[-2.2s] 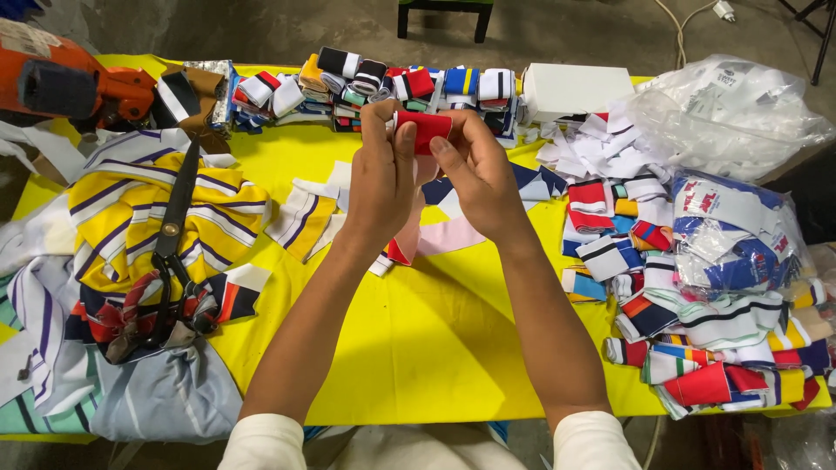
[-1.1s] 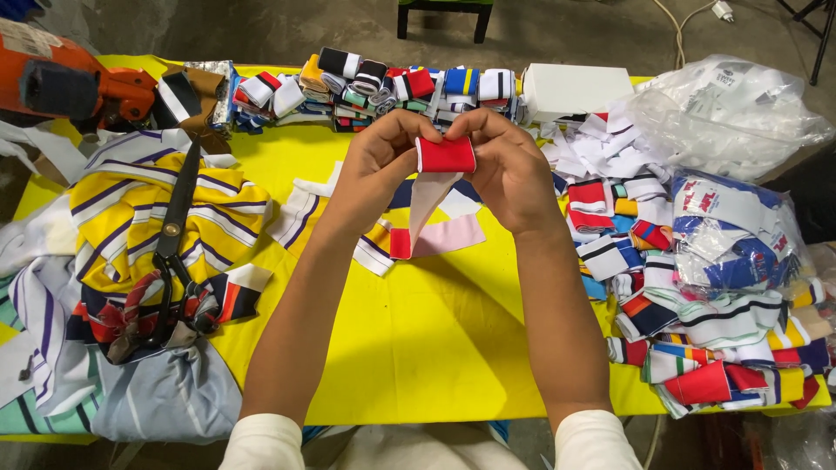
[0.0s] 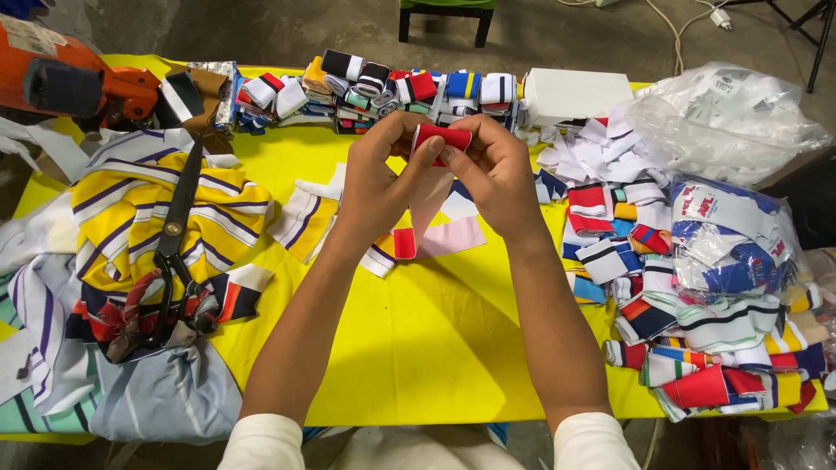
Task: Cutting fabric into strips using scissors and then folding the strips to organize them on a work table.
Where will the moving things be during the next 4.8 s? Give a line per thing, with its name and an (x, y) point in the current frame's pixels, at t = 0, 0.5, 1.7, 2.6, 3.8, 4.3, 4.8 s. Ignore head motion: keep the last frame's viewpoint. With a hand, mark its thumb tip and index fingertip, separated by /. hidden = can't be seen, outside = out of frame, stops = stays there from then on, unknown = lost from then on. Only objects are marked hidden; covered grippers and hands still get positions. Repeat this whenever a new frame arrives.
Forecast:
red and pink fabric strip: (440, 141) (300, 88) (403, 129) (448, 146) (635, 96) (445, 142) (436, 154)
left hand: (436, 146)/(436, 125) (276, 78)/(279, 79) (395, 117)/(389, 103) (445, 156)/(446, 128) (346, 113)/(323, 83) (440, 168)/(441, 138) (407, 136)/(430, 116)
right hand: (441, 155)/(440, 134) (399, 190)/(398, 192) (448, 160)/(437, 122) (452, 160)/(447, 132) (629, 99)/(648, 92) (456, 146)/(451, 126) (476, 143)/(452, 126)

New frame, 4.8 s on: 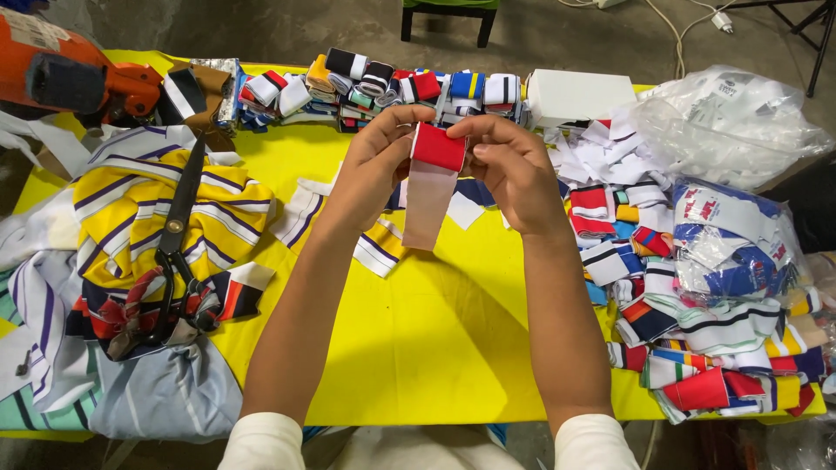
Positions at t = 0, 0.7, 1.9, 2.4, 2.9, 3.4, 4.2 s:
red and pink fabric strip: (438, 154) (442, 144) (442, 137) (448, 133) (449, 135) (459, 164) (450, 149)
left hand: (409, 135)/(432, 116) (434, 139)/(436, 125) (435, 141)/(433, 120) (442, 146)/(437, 122) (438, 150)/(439, 122) (439, 157)/(453, 137) (435, 145)/(432, 131)
right hand: (479, 144)/(455, 126) (453, 151)/(449, 129) (445, 152)/(440, 129) (460, 146)/(451, 123) (460, 151)/(459, 120) (495, 151)/(479, 132) (444, 153)/(440, 135)

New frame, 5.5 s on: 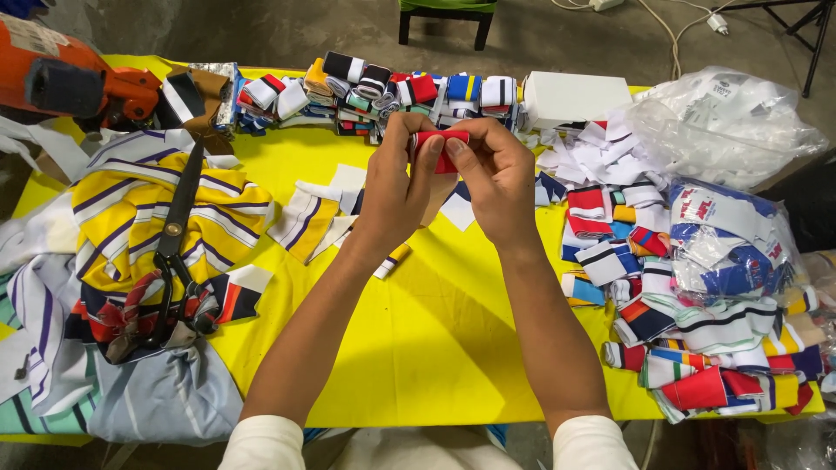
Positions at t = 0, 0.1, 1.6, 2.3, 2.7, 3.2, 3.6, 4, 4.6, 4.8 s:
red and pink fabric strip: (441, 149) (441, 146) (449, 155) (445, 145) (440, 143) (448, 150) (449, 150) (443, 145) (218, 89) (98, 97)
left hand: (439, 146)/(434, 128) (437, 144)/(432, 126) (429, 150)/(449, 130) (431, 138)/(437, 127) (429, 142)/(429, 124) (443, 151)/(448, 131) (439, 146)/(437, 128) (432, 138)/(435, 124) (181, 98)/(207, 97) (68, 124)/(90, 113)
right hand: (457, 141)/(447, 130) (453, 145)/(441, 132) (476, 151)/(465, 125) (455, 150)/(455, 125) (446, 154)/(445, 133) (459, 149)/(456, 102) (466, 144)/(451, 135) (456, 145)/(446, 130) (347, 233)/(346, 256) (341, 255)/(351, 274)

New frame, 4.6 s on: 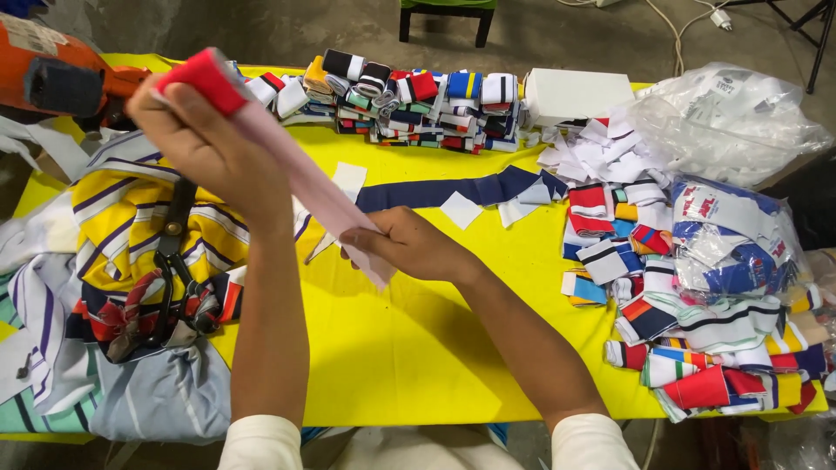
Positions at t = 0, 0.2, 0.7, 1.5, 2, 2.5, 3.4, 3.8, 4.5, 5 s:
red and pink fabric strip: (213, 89) (91, 97) (55, 114) (411, 167) (415, 165) (414, 176) (412, 171) (413, 168) (407, 163) (406, 163)
left hand: (174, 98)/(201, 96) (61, 125)/(83, 114) (34, 144)/(31, 136) (403, 156)/(406, 158) (406, 172)/(410, 160) (401, 171)/(410, 160) (406, 162)/(413, 161) (405, 160)/(409, 159) (399, 157)/(407, 157) (400, 158)/(403, 154)
right hand: (345, 233)/(345, 256) (339, 255)/(350, 275) (347, 271)/(374, 288) (408, 168)/(411, 171) (420, 167)/(417, 164) (430, 168)/(423, 158) (422, 162)/(418, 163) (424, 159)/(423, 154) (414, 164)/(410, 155) (415, 164)/(412, 166)

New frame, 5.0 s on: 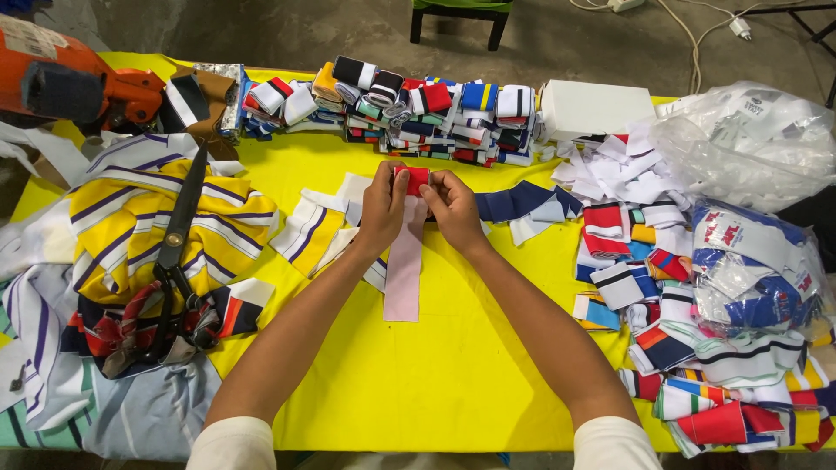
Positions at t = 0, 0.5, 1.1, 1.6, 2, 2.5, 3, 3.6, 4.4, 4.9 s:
red and pink fabric strip: (414, 181) (422, 177) (415, 187) (419, 189) (416, 185) (425, 176) (422, 191) (419, 185) (428, 178) (438, 180)
left hand: (408, 175)/(411, 171) (416, 180)/(418, 173) (406, 174)/(414, 177) (410, 178)/(418, 180) (410, 177)/(414, 171) (420, 184)/(421, 171) (398, 180)/(414, 169) (413, 178)/(415, 172) (417, 189)/(422, 171) (421, 182)/(414, 149)
right hand: (423, 184)/(420, 185) (430, 181)/(427, 176) (417, 191)/(418, 193) (429, 179)/(422, 186) (420, 191)/(418, 186) (432, 179)/(427, 171) (443, 175)/(429, 169) (424, 187)/(422, 179) (437, 183)/(433, 169) (439, 179)/(446, 163)

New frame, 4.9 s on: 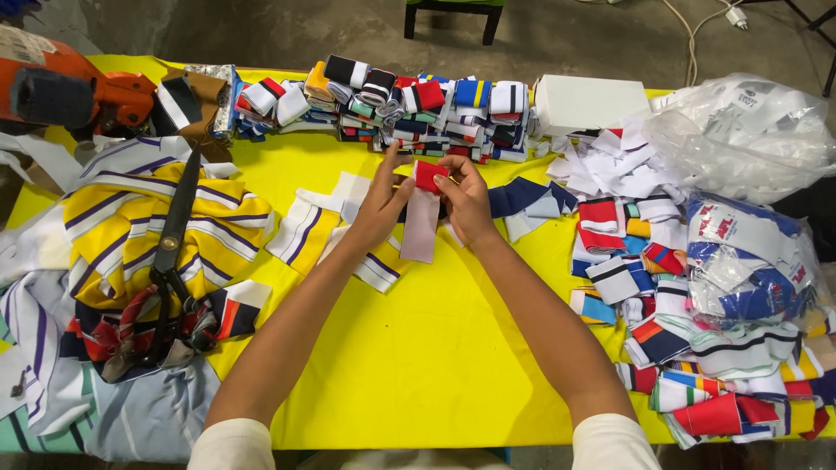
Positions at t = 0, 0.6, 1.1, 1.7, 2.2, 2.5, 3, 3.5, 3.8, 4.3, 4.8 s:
red and pink fabric strip: (430, 179) (422, 185) (416, 180) (419, 174) (419, 188) (411, 182) (415, 183) (406, 178) (414, 174) (419, 185) (417, 186)
left hand: (413, 180)/(405, 147) (417, 189)/(416, 171) (412, 188)/(414, 174) (412, 184)/(414, 168) (404, 173)/(414, 162) (405, 175)/(408, 171) (408, 179)/(414, 173) (403, 176)/(405, 167) (410, 178)/(409, 167) (408, 179)/(416, 164) (413, 182)/(414, 171)
right hand: (430, 178)/(437, 161) (424, 183)/(431, 164) (415, 186)/(419, 155) (428, 179)/(422, 170) (425, 185)/(421, 169) (420, 184)/(419, 172) (413, 191)/(425, 154) (416, 188)/(411, 169) (424, 184)/(418, 174) (435, 178)/(424, 166) (418, 182)/(422, 165)

